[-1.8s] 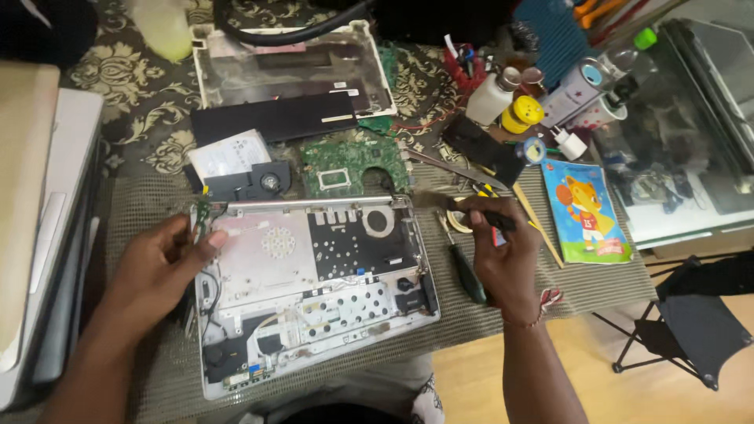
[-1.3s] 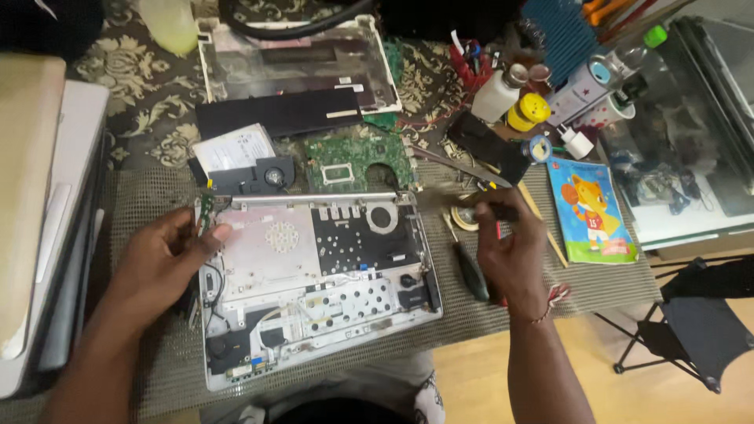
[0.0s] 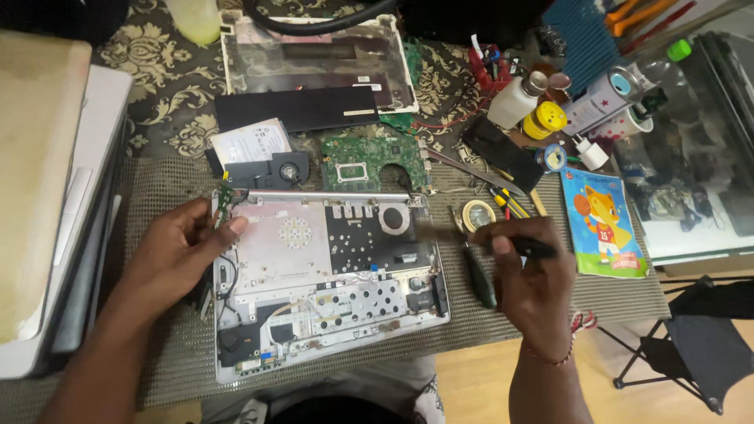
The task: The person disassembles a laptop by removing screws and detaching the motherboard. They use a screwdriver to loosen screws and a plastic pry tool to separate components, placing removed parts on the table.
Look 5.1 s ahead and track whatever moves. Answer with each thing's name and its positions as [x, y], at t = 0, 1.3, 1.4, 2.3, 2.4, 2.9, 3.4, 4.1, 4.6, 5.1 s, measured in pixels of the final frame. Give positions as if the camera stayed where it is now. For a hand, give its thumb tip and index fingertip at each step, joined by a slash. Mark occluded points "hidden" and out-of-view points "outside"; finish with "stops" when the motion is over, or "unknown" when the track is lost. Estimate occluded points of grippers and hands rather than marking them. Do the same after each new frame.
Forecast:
black-handled cleaning brush: [483, 240] [448, 226] [432, 211] [440, 212] [420, 223] [470, 207] [491, 193] [465, 241] [483, 248] [487, 251]
left hand: [241, 227]/[198, 244] [238, 222]/[197, 242] [241, 222]/[203, 241] [238, 223]/[217, 242] [237, 224]/[215, 243] [232, 224]/[215, 242] [240, 224]/[206, 240] [239, 226]/[195, 244] [240, 225]/[195, 243] [240, 226]/[202, 245]
right hand: [499, 238]/[495, 238] [472, 234]/[470, 229] [448, 213]/[439, 211] [459, 204]/[451, 209] [432, 222]/[427, 223] [485, 205]/[476, 206] [495, 202]/[484, 199] [479, 232]/[470, 240] [499, 236]/[492, 241] [517, 247]/[514, 244]

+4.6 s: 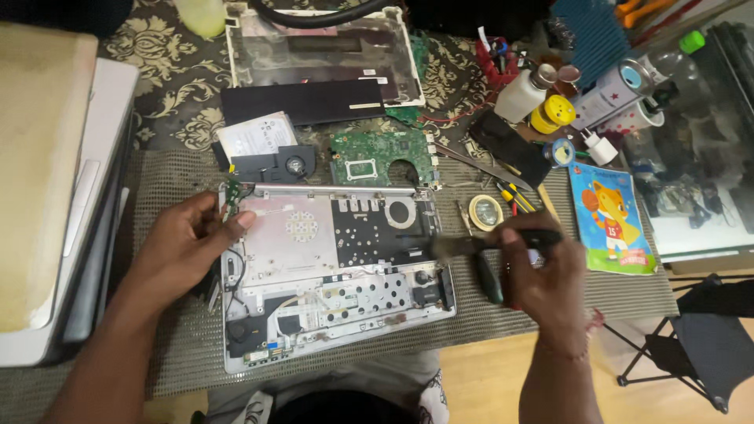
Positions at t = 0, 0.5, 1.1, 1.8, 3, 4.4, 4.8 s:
black-handled cleaning brush: [492, 243] [498, 245] [514, 205] [492, 216] [477, 219] [458, 227] [462, 209]
silver partly disassembled laptop: [338, 273] [339, 273] [338, 273] [337, 274] [342, 260] [345, 253] [344, 254]
L-shaped green and black circuit board: [231, 200] [231, 201] [230, 202] [231, 204] [232, 214] [238, 201] [212, 249]
left hand: [249, 219]/[204, 236] [249, 220]/[212, 238] [249, 221]/[207, 238] [248, 221]/[205, 238] [247, 219]/[225, 206] [248, 223]/[227, 195] [250, 255]/[235, 218]
right hand: [509, 230]/[502, 235] [528, 241]/[525, 238] [517, 203]/[510, 200] [521, 219]/[517, 223] [492, 225]/[486, 223] [480, 256]/[477, 238] [456, 256]/[464, 241]

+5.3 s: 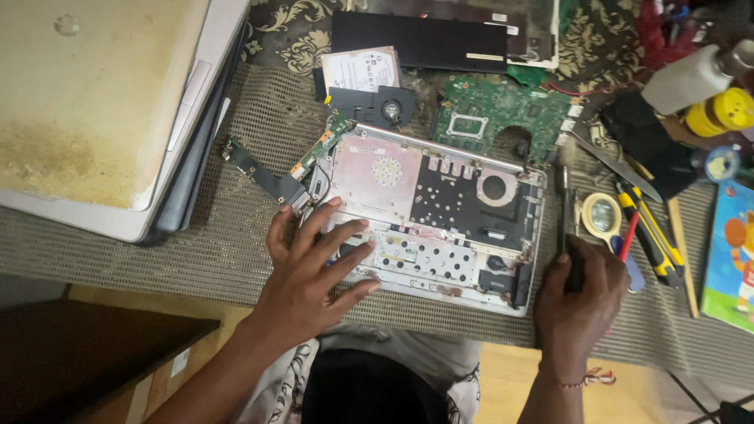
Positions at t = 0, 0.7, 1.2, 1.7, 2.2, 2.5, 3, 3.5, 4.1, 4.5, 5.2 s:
silver partly disassembled laptop: [422, 214] [422, 214] [422, 214] [422, 214] [422, 214] [422, 214] [422, 214] [426, 218] [441, 212] [434, 212] [491, 136]
left hand: [381, 287]/[376, 246] [378, 287]/[370, 274] [386, 274]/[384, 246] [379, 237]/[380, 206] [310, 290]/[305, 230] [298, 281]/[288, 230] [305, 290]/[295, 245] [294, 293]/[291, 245] [317, 282]/[307, 220] [315, 271]/[317, 233] [338, 85]/[354, 59]
right hand: [568, 256]/[573, 240] [577, 259]/[582, 241] [583, 257]/[577, 238] [580, 255]/[583, 236] [574, 258]/[580, 236] [577, 274]/[572, 257] [515, 301]/[542, 261] [527, 307]/[540, 276] [579, 310]/[585, 263] [573, 309]/[573, 261] [682, 172]/[657, 156]

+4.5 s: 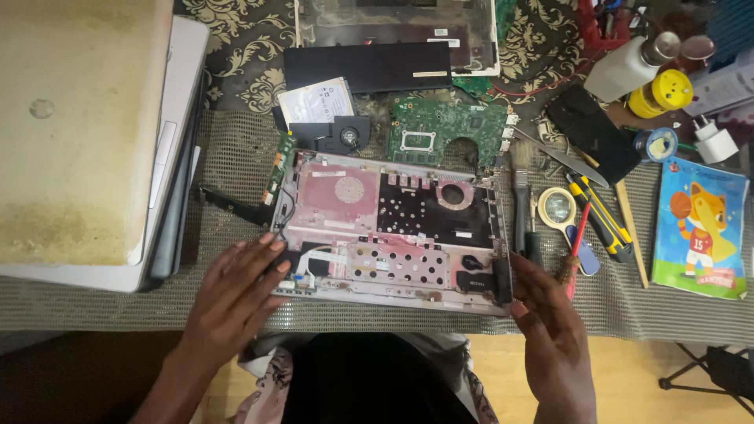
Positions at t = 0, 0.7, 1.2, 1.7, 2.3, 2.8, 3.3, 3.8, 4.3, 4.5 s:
silver partly disassembled laptop: [391, 230] [425, 164] [426, 151] [422, 186] [391, 223] [380, 224] stops
left hand: [290, 297]/[284, 268] [276, 151]/[286, 128] [275, 131]/[286, 114] [290, 219]/[277, 186] [313, 261]/[315, 285] [322, 300]/[298, 312] [321, 294]/[300, 314] [325, 287]/[297, 308] [327, 286]/[322, 282] [329, 285]/[323, 269]
right hand: [514, 304]/[516, 259] [575, 190]/[561, 172] [577, 172]/[563, 156] [571, 208]/[560, 194] [526, 295]/[523, 266] [482, 314]/[482, 290] [446, 306]/[441, 280] [363, 308]/[360, 270] [354, 295]/[352, 276] [357, 292]/[353, 275]

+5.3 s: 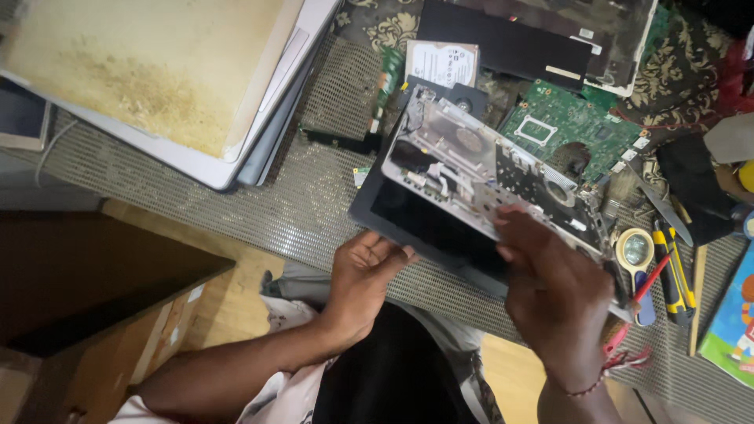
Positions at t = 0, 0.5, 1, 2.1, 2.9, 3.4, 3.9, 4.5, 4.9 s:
silver partly disassembled laptop: [495, 194] [477, 182] [481, 174] [487, 176] [490, 208] [492, 197] [491, 213] stops
left hand: [412, 251]/[411, 237] [438, 243]/[428, 228] [451, 237]/[432, 235] [449, 237]/[441, 220] [353, 193]/[360, 160] [390, 216]/[376, 162] [393, 255]/[381, 192] [393, 248]/[389, 182] [388, 232]/[389, 182]
right hand: [515, 234]/[498, 227] [538, 208]/[536, 201] [567, 193]/[562, 176] [570, 187]/[564, 174] [457, 271]/[455, 262] [495, 286]/[490, 275] [549, 291]/[569, 268] [572, 304]/[597, 276] [588, 300]/[607, 276]

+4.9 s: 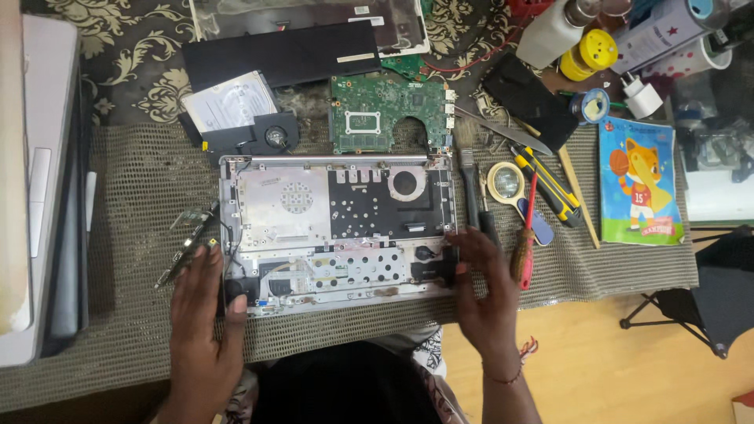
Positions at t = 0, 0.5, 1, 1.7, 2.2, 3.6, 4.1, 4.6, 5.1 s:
L-shaped green and black circuit board: [192, 241] [192, 241] [192, 241] [192, 241] [192, 241] [192, 241] [159, 233] [169, 217] [171, 259]
red screwdriver: [525, 236] [525, 236] [525, 236] [525, 236] [525, 236] [594, 228] [531, 215] [549, 205] [545, 207]
left hand: [241, 303]/[215, 253] [240, 299]/[218, 254] [241, 298]/[222, 256] [241, 300]/[219, 255] [241, 297]/[221, 257] [219, 301]/[194, 252] [188, 232]/[154, 225] [178, 226]/[189, 237] [157, 297]/[182, 270]
right hand: [463, 264]/[468, 233] [453, 241]/[456, 227] [452, 237]/[451, 225] [450, 245]/[455, 246] [541, 251]/[537, 253] [591, 251]/[596, 234] [520, 246]/[529, 241] [542, 232]/[547, 224] [537, 230]/[544, 227]

